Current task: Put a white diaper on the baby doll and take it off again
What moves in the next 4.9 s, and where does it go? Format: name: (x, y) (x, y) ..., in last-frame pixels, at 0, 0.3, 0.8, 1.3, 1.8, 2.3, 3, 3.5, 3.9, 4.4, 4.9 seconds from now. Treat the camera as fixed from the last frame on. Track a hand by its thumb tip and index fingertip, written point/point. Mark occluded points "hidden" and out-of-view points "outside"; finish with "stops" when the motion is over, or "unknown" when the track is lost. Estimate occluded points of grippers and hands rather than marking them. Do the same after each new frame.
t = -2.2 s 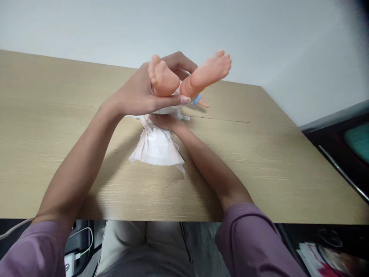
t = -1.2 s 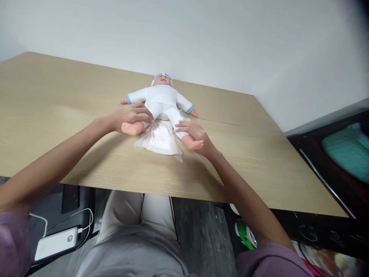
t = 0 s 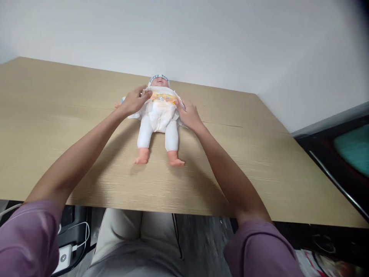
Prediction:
white diaper with orange print: (160, 110) (159, 114) (154, 128) (153, 131) (154, 130) (152, 131) (150, 134) (151, 134) (150, 134) (147, 134) (153, 133)
right hand: (173, 99)/(173, 107) (169, 100)/(165, 107) (180, 127)/(183, 126) (179, 140)/(188, 143) (167, 114)/(172, 121) (167, 133)/(160, 118) (139, 123)/(137, 118) (135, 126)/(137, 101) (143, 116)/(139, 105) (154, 126)/(146, 125) (157, 153)/(160, 150)

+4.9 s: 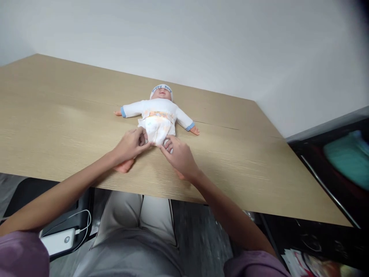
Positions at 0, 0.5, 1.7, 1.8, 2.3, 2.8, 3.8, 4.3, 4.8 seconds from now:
baby doll in white outfit: (159, 122) (159, 122) (159, 122) (159, 122) (159, 122) (159, 122) (158, 123) (164, 132) outside
white diaper with orange print: (157, 128) (157, 126) (157, 129) (157, 130) (156, 129) (157, 129) (158, 130) (166, 141) outside
left hand: (154, 143)/(144, 142) (153, 139)/(151, 139) (152, 135)/(151, 133) (152, 136)/(152, 134) (152, 133)/(152, 131) (153, 132)/(154, 132) (139, 118)/(133, 106) (141, 124)/(133, 117) outside/(114, 254)
right hand: (160, 145)/(163, 143) (158, 144)/(159, 144) (163, 138)/(168, 140) (162, 138)/(166, 143) (161, 138)/(166, 144) (160, 138)/(162, 142) (182, 127)/(189, 116) (183, 121)/(183, 115) (181, 228)/(167, 214)

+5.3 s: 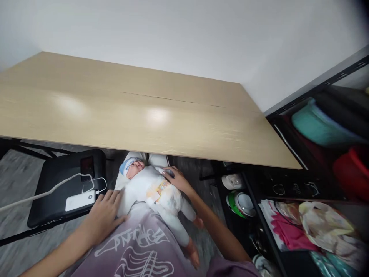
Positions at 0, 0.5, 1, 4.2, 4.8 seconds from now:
white diaper with orange print: (165, 197) (166, 197) (164, 197) hidden (161, 177)
left hand: (131, 209)/(126, 193) (161, 192)/(161, 189) (157, 196)/(159, 192) (171, 212)/(175, 200) (149, 194)/(150, 188)
right hand: (164, 173)/(162, 171) (170, 175)/(169, 178) (160, 178)/(156, 174) unknown

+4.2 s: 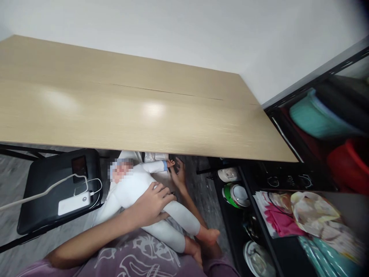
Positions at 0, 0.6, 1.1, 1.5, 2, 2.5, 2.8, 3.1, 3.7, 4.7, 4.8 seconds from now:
baby doll in white outfit: (145, 197) (146, 195) (143, 206) (151, 205) (158, 156) (153, 132) (153, 115) (153, 99) (153, 87) (152, 82) (152, 82)
left hand: (169, 214)/(173, 200) (145, 198)/(146, 191) (117, 213)/(112, 197) (118, 204)/(111, 180) (131, 145)/(127, 131) (131, 122)/(121, 120) (132, 108)/(122, 105) (133, 93)/(124, 91) (131, 86)/(123, 78) (149, 183)/(149, 182) (147, 175)/(146, 176)

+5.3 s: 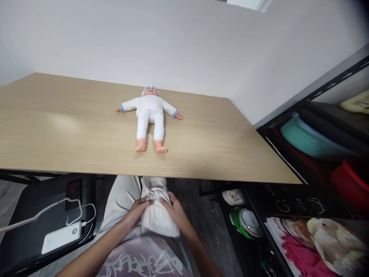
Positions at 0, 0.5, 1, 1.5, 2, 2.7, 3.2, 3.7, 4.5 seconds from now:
white diaper with orange print: (157, 206) (152, 208) (150, 199) (148, 191) (149, 182) (149, 179) (148, 139) (148, 137) (146, 134)
left hand: (156, 201)/(155, 204) (148, 223)/(142, 210) (148, 205)/(144, 198) (132, 194)/(135, 188) (141, 146)/(161, 142) (164, 119)/(170, 112) (161, 103)/(166, 95) (161, 105)/(166, 97) (150, 126)/(155, 119)
right hand: (161, 198)/(162, 195) (157, 216)/(164, 196) (158, 189)/(165, 174) (139, 172)/(143, 156) (138, 172)/(143, 155) (135, 154)/(139, 140) (138, 122)/(141, 114) unknown

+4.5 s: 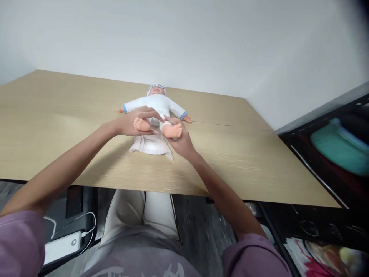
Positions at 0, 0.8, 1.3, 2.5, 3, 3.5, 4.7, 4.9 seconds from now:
baby doll in white outfit: (156, 112) (155, 113) (155, 124) stops
white diaper with orange print: (152, 142) (152, 142) (153, 137) (155, 127) (154, 129) stops
left hand: (157, 135)/(163, 125) (130, 142)/(144, 143) (140, 144)/(144, 142) (149, 112)/(146, 115) (175, 125)/(173, 121) (172, 131)/(173, 121) (170, 132)/(172, 119) (171, 128)/(174, 112)
right hand: (167, 133)/(163, 117) (180, 143)/(167, 144) (165, 147)/(164, 142) (171, 119)/(172, 120) (177, 132)/(179, 131) (174, 131)/(180, 136) (169, 127)/(166, 121) (168, 131)/(163, 121)

